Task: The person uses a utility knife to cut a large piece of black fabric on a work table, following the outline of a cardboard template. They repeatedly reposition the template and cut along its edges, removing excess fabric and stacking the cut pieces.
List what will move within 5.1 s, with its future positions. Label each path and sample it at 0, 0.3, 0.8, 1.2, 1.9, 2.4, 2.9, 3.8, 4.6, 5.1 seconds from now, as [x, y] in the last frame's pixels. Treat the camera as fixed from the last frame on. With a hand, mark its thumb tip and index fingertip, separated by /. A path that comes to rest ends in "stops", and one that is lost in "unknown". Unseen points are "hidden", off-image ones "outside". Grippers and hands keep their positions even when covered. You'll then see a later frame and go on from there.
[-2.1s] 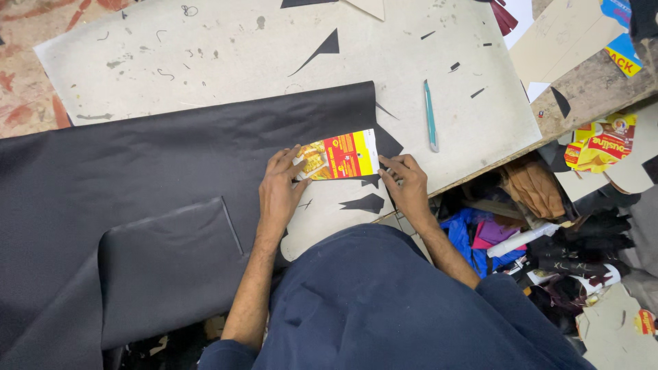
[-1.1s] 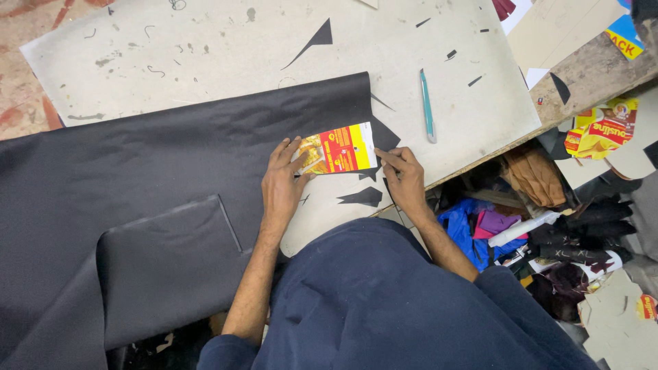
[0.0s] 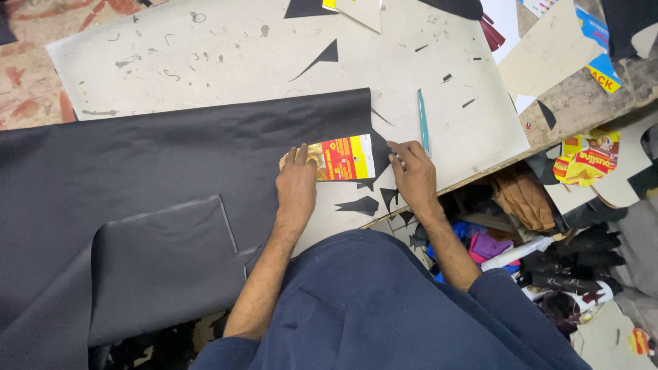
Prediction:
teal utility knife: [423, 119] [423, 119] [423, 119] [423, 119] [423, 119] [423, 119] [424, 117] hidden [459, 178] [490, 203]
angular black fabric piece: [305, 8] [305, 8] outside outside outside hidden hidden hidden hidden hidden
left hand: [307, 173]/[310, 163] [310, 170]/[312, 159] [310, 170]/[313, 158] [311, 174]/[313, 155] [323, 170]/[324, 167] [307, 175]/[311, 157] [322, 172]/[315, 161] [340, 151]/[359, 152] [327, 156]/[362, 148] [328, 164]/[352, 144]
right hand: [389, 156]/[386, 141] [343, 101]/[330, 79] [313, 10]/outside outside outside [388, 107]/[384, 91] [417, 135]/[425, 116] [344, 185]/[334, 178] [432, 181]/[425, 174] [448, 180]/[445, 177]

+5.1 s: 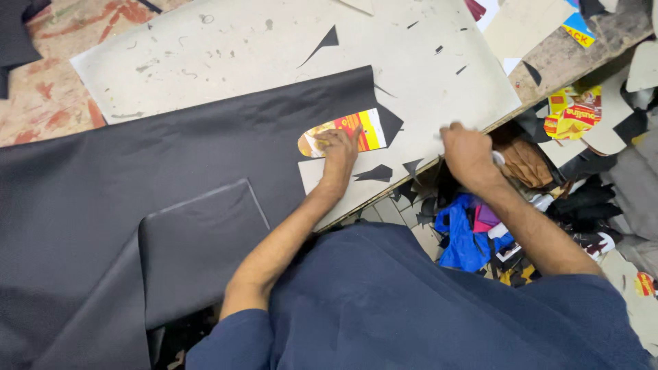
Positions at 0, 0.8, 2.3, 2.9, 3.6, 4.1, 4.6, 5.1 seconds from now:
teal utility knife: [491, 155] [320, 107] [384, 114] [425, 172] [304, 154] [357, 164] [403, 172] [427, 100]
left hand: [338, 142]/[358, 122] [345, 164]/[347, 140] [333, 142]/[372, 119] [337, 132]/[369, 121] [343, 134]/[346, 129] [356, 132]/[345, 128] [334, 133]/[340, 119] [334, 151]/[338, 111]
right hand: [450, 142]/[447, 140] [313, 137]/[308, 132] [384, 126]/[384, 122] [432, 173]/[428, 169] [303, 160]/[305, 154] [332, 167]/[320, 160] [408, 154]/[394, 157] [376, 136]/[380, 121]

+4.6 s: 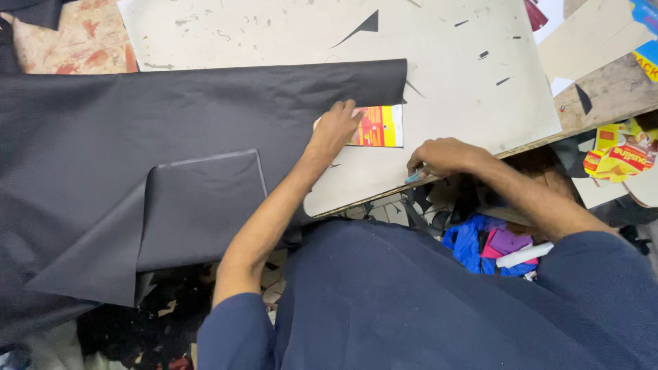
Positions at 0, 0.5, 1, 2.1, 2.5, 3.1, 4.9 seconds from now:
red and yellow rounded cardboard template: [365, 126] [353, 127] [322, 98] [303, 83] [299, 83] [302, 70] [351, 76]
teal utility knife: [415, 177] [458, 106] stops
rounded black fabric piece: hidden hidden [361, 125] [338, 141] [468, 137] outside hidden
left hand: [353, 122]/[362, 110] [349, 141]/[360, 100] [319, 98]/[316, 85] [310, 82]/[299, 70] [309, 82]/[298, 65] [317, 67]/[305, 47] [310, 62]/[293, 44]
right hand: [424, 159]/[409, 159] [394, 134]/[403, 120] [385, 132]/[405, 123] [364, 149]/[358, 141] [497, 143]/[485, 122] outside outside

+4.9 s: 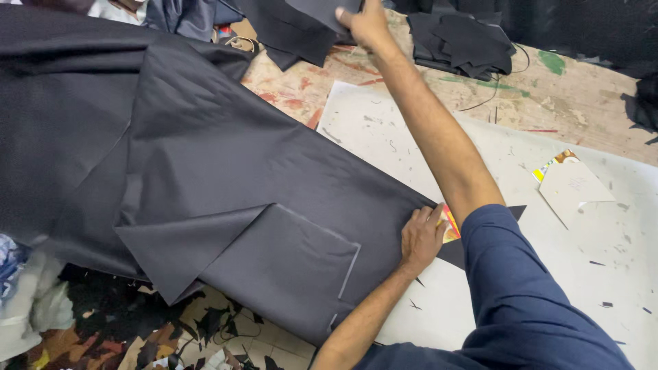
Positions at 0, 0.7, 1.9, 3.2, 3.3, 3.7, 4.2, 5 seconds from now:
red and yellow rounded cardboard template: [448, 223] [436, 203] [422, 196] outside stops
angular cardboard template, beige with orange and yellow print: [572, 189] [572, 189] [572, 189] [572, 189] [572, 189] [572, 189] [568, 189] [556, 256]
right hand: [326, 1]/outside [439, 351]/[428, 342] outside/[511, 341] outside outside outside/[635, 367] [546, 208]/[607, 173] [596, 268]/[606, 253]

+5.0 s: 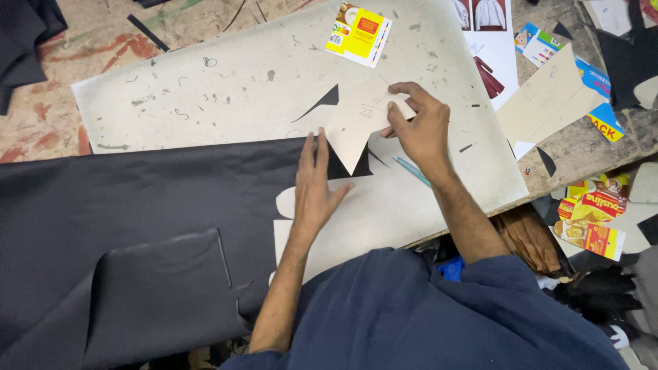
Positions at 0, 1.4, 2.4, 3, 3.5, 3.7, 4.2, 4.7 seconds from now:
angular cardboard template, beige with orange and yellow print: [360, 115] [331, 135] [332, 130] [333, 129] [331, 128] stops
left hand: [351, 183]/[325, 133] [319, 149]/[312, 135] [332, 165]/[340, 139] [335, 159]/[341, 138] [342, 157]/[349, 136] [341, 155]/[350, 135] [339, 157]/[345, 137] [334, 158]/[346, 140]
right hand: [385, 105]/[386, 85] [351, 174]/[346, 156] [352, 175]/[347, 155] [351, 176]/[347, 154] [353, 175]/[349, 155] [353, 173]/[349, 154] [351, 174]/[346, 155] [348, 175]/[344, 157]

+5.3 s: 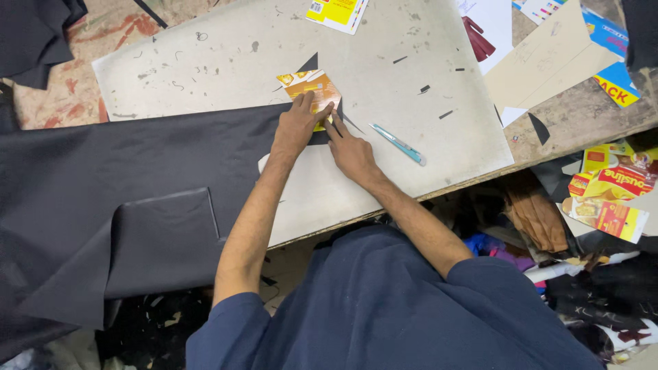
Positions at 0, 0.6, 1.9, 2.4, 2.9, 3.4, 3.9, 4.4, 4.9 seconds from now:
teal utility knife: [398, 144] [390, 149] [298, 143] [296, 143] [293, 120] [293, 121] [278, 156] [329, 137] [384, 135]
angular cardboard template, beige with orange and yellow print: [311, 97] [316, 106] [327, 115] [326, 115] [332, 116] [334, 118] [334, 125] [325, 115] [323, 109]
left hand: [312, 116]/[333, 102] [332, 108]/[325, 93] [334, 116]/[333, 107] [330, 115]/[333, 108] [322, 116]/[344, 111] [328, 117]/[346, 110] [326, 117]/[348, 113] [329, 118]/[339, 111] [327, 115]/[340, 111]
right hand: [331, 146]/[326, 120] [392, 153]/[395, 149] [303, 149]/[310, 137] [300, 149]/[305, 136] [297, 126]/[302, 114] [296, 124]/[302, 116] [281, 162]/[285, 148] [312, 147]/[303, 141] [383, 139]/[375, 125]

